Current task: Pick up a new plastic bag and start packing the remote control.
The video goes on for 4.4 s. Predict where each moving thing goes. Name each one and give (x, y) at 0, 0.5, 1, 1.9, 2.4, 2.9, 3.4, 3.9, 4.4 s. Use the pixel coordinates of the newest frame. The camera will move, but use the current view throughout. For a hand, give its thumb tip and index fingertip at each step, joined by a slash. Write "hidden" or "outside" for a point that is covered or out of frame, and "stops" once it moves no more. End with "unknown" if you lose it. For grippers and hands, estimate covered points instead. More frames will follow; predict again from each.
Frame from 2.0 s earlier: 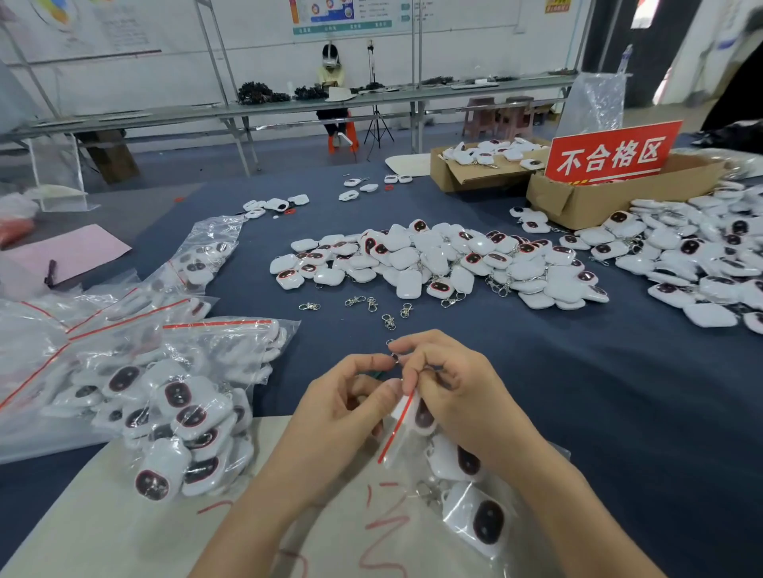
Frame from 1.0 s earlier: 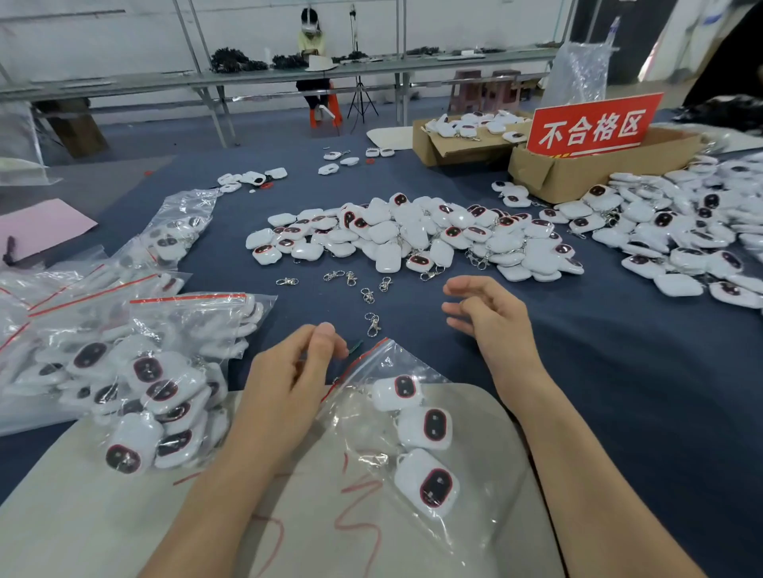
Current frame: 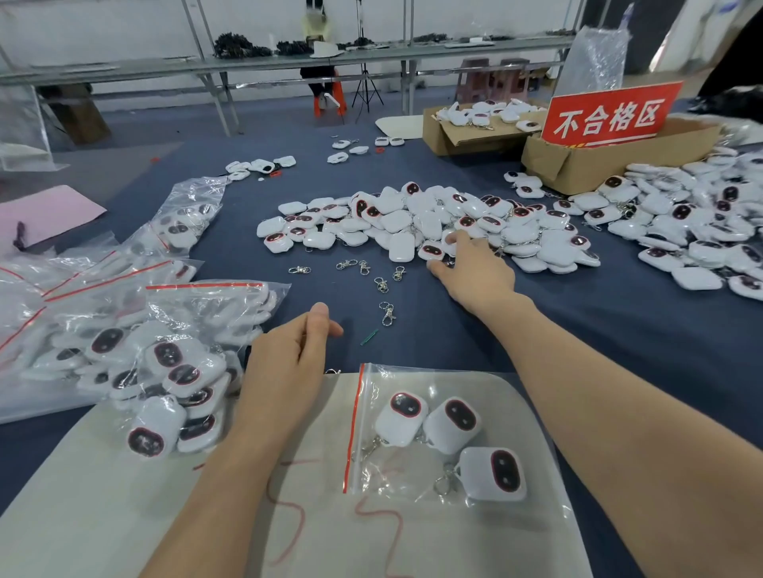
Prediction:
white keychain remote control: (452, 242) (444, 251) (379, 288) (385, 317) (380, 333) (384, 335) (386, 331) (385, 329) (385, 322)
left hand: (316, 304)/(340, 336) (322, 309)/(345, 343) (375, 314)/(387, 305) (379, 326)/(391, 325) (372, 328)/(387, 336) (376, 330)/(393, 330) (387, 345)/(398, 321) (387, 341)/(396, 318) (382, 328)/(392, 314)
right hand: (432, 258)/(451, 238) (440, 258)/(456, 256) (391, 310)/(394, 299) (393, 329)/(384, 316) (392, 330)/(385, 324) (394, 332)/(388, 329) (395, 329)/(390, 327) (395, 323)/(387, 321) (400, 325)/(399, 317)

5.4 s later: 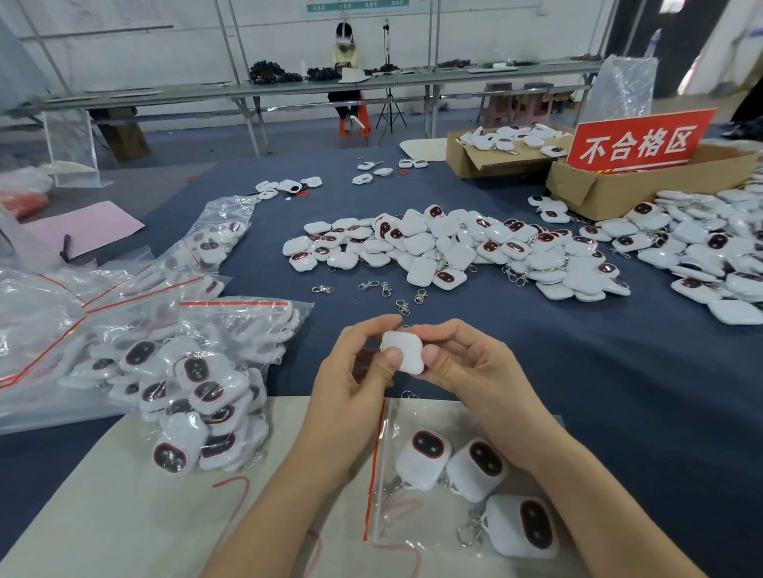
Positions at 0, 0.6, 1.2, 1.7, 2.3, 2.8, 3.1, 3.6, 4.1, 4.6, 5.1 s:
white keychain remote control: (403, 352) (418, 348) (404, 346) (406, 360) (409, 344) (355, 350) (348, 357) (374, 385) (423, 440) (435, 504) (431, 504)
left hand: (394, 350)/(403, 326) (408, 356)/(420, 342) (398, 346)/(399, 322) (403, 349)/(410, 343) (393, 345)/(407, 320) (342, 344)/(353, 324) (324, 353)/(343, 334) (357, 365)/(372, 357) (394, 403)/(418, 396) (429, 409)/(395, 472) (350, 331)/(372, 377)
right hand: (422, 349)/(410, 335) (415, 347)/(423, 340) (410, 354)/(415, 318) (414, 353)/(414, 341) (410, 361)/(413, 326) (421, 357)/(389, 354) (393, 407)/(370, 432) (424, 385)/(406, 394) (425, 370)/(414, 380) (418, 385)/(408, 399) (503, 335)/(476, 314)

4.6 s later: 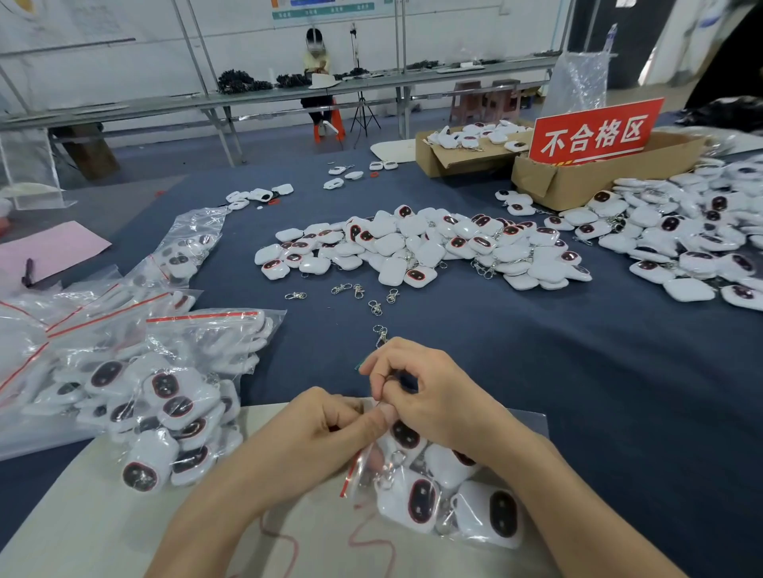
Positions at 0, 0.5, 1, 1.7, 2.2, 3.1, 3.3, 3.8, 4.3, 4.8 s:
white keychain remote control: (420, 277) (420, 277) (420, 277) (423, 292) (367, 334) (369, 348) (371, 348) (374, 343) stops
left hand: (395, 405)/(369, 471) (318, 335)/(344, 379) (336, 336)/(317, 398) (338, 330)/(340, 392) (357, 333)/(373, 325) (362, 337)/(380, 334) (364, 337)/(380, 336) (375, 353)/(382, 331) (376, 346)/(378, 326) (373, 345)/(375, 338)
right hand: (389, 383)/(378, 398) (470, 327)/(443, 309) (441, 316)/(442, 296) (415, 298)/(422, 276) (373, 337)/(375, 334) (379, 340)/(367, 343) (382, 338)/(371, 344) (386, 334)/(376, 339) (391, 329)/(378, 327) (393, 335)/(382, 334)

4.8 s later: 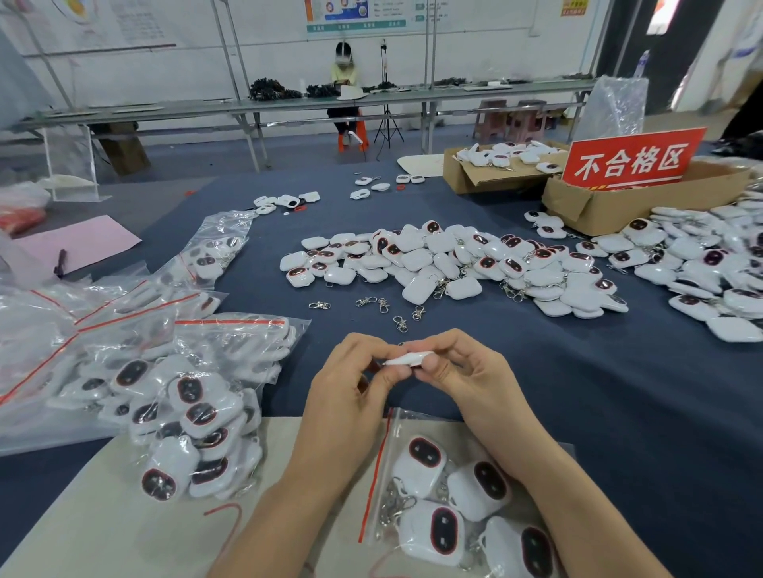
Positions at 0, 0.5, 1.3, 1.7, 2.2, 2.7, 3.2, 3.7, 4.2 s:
left hand: (401, 365)/(405, 358) (409, 365)/(406, 336) (386, 350)/(405, 352) (384, 356)/(400, 344) (382, 351)/(397, 333) (393, 358)/(408, 348) (392, 354)/(397, 345) (390, 355)/(414, 343) (401, 349)/(418, 335)
right hand: (422, 356)/(411, 354) (414, 354)/(406, 343) (406, 366)/(409, 353) (398, 372)/(401, 355) (397, 376)/(399, 359) (409, 361)/(416, 351) (392, 371)/(397, 349) (414, 361)/(420, 342) (429, 348)/(423, 326)

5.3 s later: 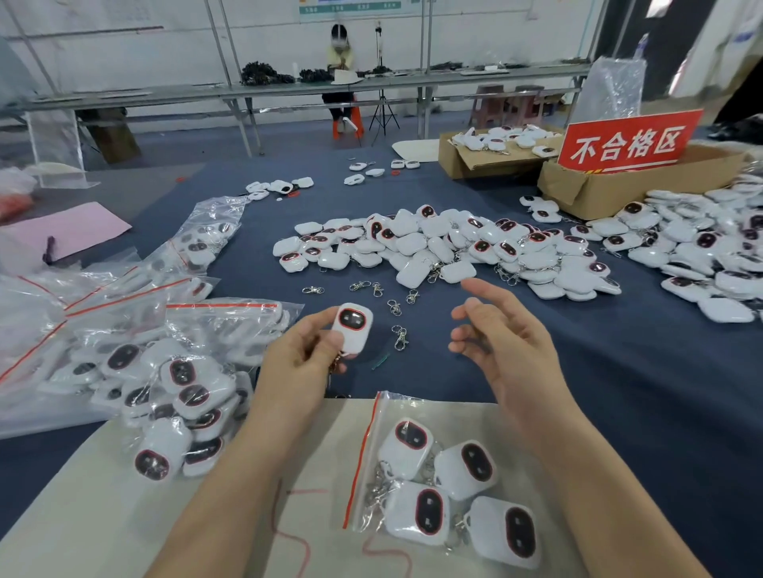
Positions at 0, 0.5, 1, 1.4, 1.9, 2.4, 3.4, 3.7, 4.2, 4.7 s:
clear zip bag with red seal, holding remotes: (446, 479) (446, 479) (453, 485) (458, 485) (466, 474) (453, 467) stops
white keychain remote control: (417, 512) (417, 512) (417, 512) (416, 501) (432, 501) stops
white keychain remote control: (351, 329) (334, 336) (350, 384) (399, 442) (454, 461) (454, 470) stops
white keychain remote control: (412, 273) (412, 273) (412, 273) (412, 273) (412, 273) (412, 273) (399, 282) (402, 291) (400, 342) (398, 350)
left hand: (337, 331)/(347, 308) (315, 328)/(338, 322) (341, 368)/(359, 364) (383, 426)/(395, 426) (409, 431)/(422, 438) (338, 319)/(334, 376) (331, 308)/(308, 359) (336, 310)/(312, 359) (392, 336)/(400, 328) (391, 340)/(401, 338)
right hand: (466, 302)/(459, 285) (428, 336)/(410, 322) (404, 397)/(383, 421) (405, 386)/(389, 403) (407, 379)/(394, 393) (448, 330)/(422, 321) (406, 289)/(401, 271) (402, 284)/(416, 283) (412, 339)/(392, 326) (409, 343)/(389, 323)

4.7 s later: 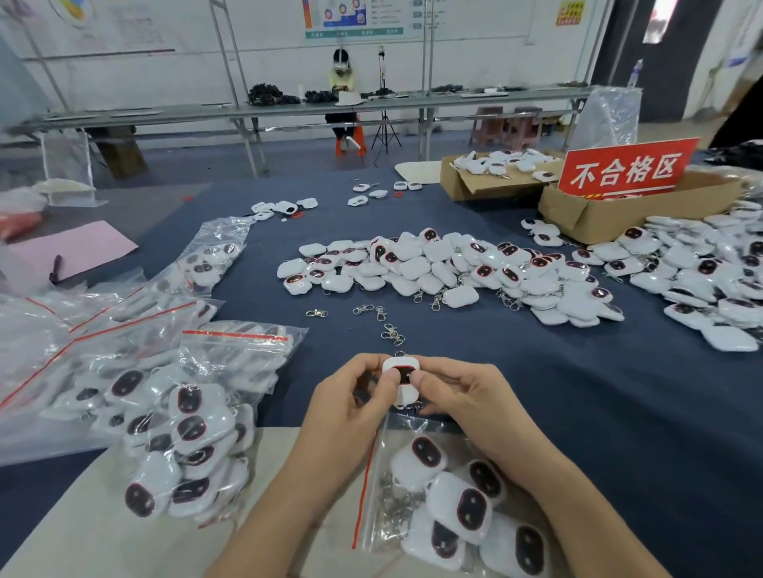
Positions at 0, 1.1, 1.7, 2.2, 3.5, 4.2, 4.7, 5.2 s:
left hand: (395, 370)/(405, 367) (395, 372)/(403, 362) (401, 391)/(408, 363) (397, 377)/(408, 352) (409, 383)/(409, 364) (392, 361)/(409, 357) (375, 367)/(398, 371) (378, 375)/(386, 338)
right hand: (412, 372)/(393, 352) (414, 372)/(396, 360) (412, 373)/(396, 360) (412, 370)/(403, 339) (415, 381)/(412, 365) (416, 373)/(411, 358) (400, 385)/(403, 366) (403, 386)/(412, 337)

